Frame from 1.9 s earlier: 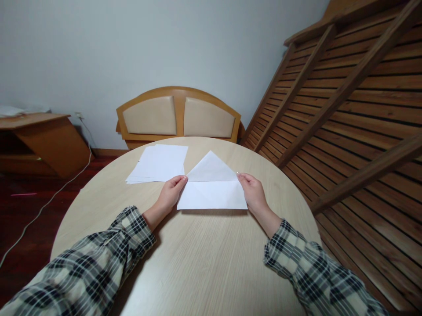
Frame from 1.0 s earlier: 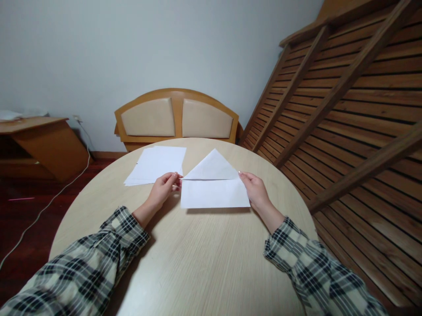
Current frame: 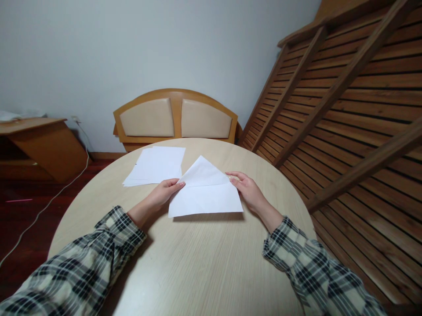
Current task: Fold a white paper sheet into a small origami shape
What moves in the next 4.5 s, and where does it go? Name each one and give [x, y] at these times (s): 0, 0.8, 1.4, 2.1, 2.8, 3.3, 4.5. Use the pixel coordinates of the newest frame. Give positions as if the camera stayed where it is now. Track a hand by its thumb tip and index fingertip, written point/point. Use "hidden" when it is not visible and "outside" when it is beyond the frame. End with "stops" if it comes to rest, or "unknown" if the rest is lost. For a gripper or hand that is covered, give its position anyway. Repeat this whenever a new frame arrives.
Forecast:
left hand: [187, 185]/[186, 188] [185, 187]/[186, 187] [177, 204]/[196, 197] [180, 214]/[195, 196] [192, 188]/[187, 194] [191, 189]/[188, 192] [203, 200]/[211, 195]
right hand: [229, 179]/[225, 175] [229, 188]/[225, 188] [232, 190]/[226, 191] [229, 192]/[229, 196] [226, 186]/[230, 192] [227, 185]/[231, 191] [233, 184]/[231, 190]

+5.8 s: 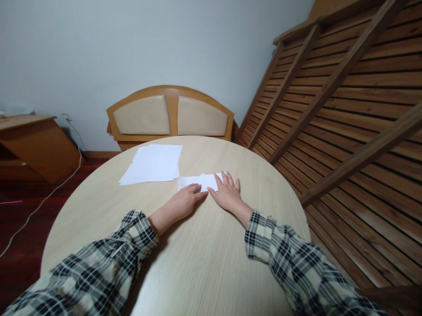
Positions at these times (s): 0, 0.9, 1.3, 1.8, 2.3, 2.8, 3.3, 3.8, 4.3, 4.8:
left hand: [201, 197]/[209, 192] [175, 202]/[179, 194] [210, 203]/[207, 191] [210, 204]/[208, 192] [210, 204]/[208, 191] [210, 205]/[208, 192] [210, 204]/[206, 191] [199, 205]/[186, 201] [193, 191]/[191, 178] [199, 195]/[199, 190]
right hand: [209, 187]/[215, 175] [209, 187]/[216, 174] [209, 188]/[216, 174] [220, 184]/[224, 172] [232, 182]/[232, 173] [211, 188]/[217, 173] [225, 184]/[225, 174] [225, 185]/[224, 176] [223, 183]/[221, 175] [204, 193]/[209, 196]

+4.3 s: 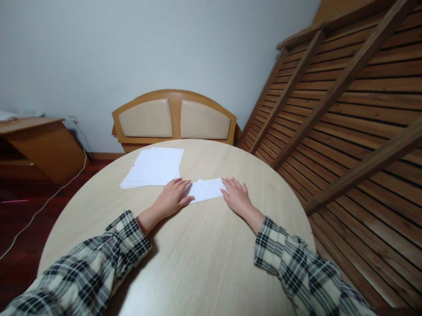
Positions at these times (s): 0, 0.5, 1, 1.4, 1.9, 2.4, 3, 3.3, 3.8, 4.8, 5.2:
left hand: [192, 196]/[192, 183] [199, 201]/[199, 195] [199, 199]/[198, 193] [196, 200]/[199, 195] [183, 203]/[193, 198] [173, 204]/[188, 198] [195, 209]/[205, 204] [195, 209]/[204, 203] [197, 208]/[204, 203] stops
right hand: [224, 189]/[222, 180] [205, 198]/[209, 201] [203, 199]/[208, 202] [203, 199]/[208, 202] [203, 199]/[208, 202] [204, 199]/[209, 203] [203, 199]/[208, 203] [204, 199]/[209, 203] [208, 198]/[212, 203] [213, 197]/[216, 202] [218, 196]/[221, 202]

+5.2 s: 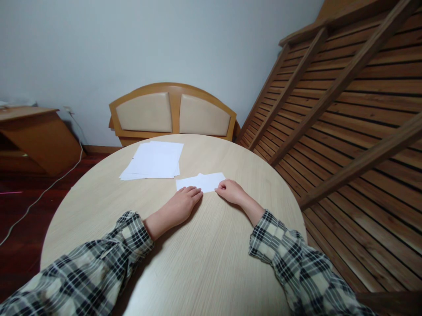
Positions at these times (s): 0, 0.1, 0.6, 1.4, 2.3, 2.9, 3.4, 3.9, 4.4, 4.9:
right hand: [216, 190]/[220, 195] [217, 190]/[221, 195] [221, 190]/[224, 194] [229, 189]/[231, 193] [213, 187]/[218, 192] [207, 192]/[211, 196] stops

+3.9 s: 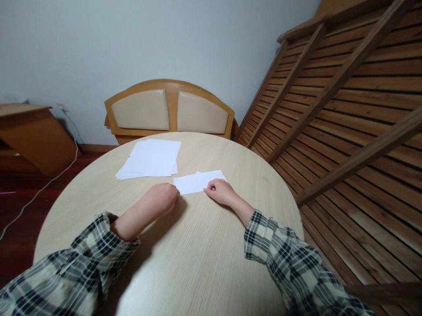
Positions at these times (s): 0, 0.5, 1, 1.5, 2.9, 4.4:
left hand: [175, 193]/[172, 202] [198, 188]/[197, 183] [193, 191]/[195, 188] [182, 193]/[185, 190] [195, 203]/[201, 192] [195, 203]/[201, 192]
right hand: [205, 190]/[210, 194] [204, 190]/[209, 194] [204, 189]/[209, 194] [204, 189]/[210, 194] [204, 189]/[209, 194] [228, 187]/[229, 192]

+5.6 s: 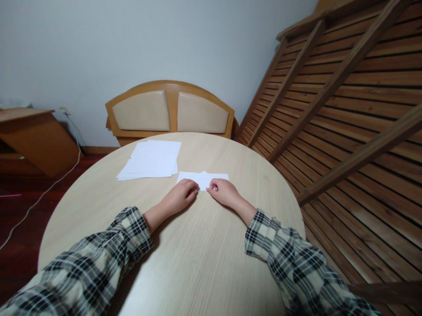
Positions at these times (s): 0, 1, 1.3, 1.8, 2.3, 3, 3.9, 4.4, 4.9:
folded white paper sheet: [203, 180] [204, 181] [205, 181] [203, 181] [204, 182] [204, 181] [199, 184] [199, 182] [212, 189]
left hand: [195, 192]/[200, 190] [193, 189]/[198, 186] [190, 188]/[197, 185] [181, 186]/[189, 183] [179, 185]/[187, 182] [173, 185]/[184, 182] [181, 178]/[178, 180] [186, 177]/[183, 181] [222, 218]/[219, 216]
right hand: [208, 189]/[211, 191] [206, 190]/[209, 193] [207, 190]/[209, 193] [206, 191]/[210, 193] [206, 191]/[210, 194] [206, 191]/[210, 193] [208, 190]/[213, 193] [216, 178]/[215, 186] [220, 169]/[220, 178]

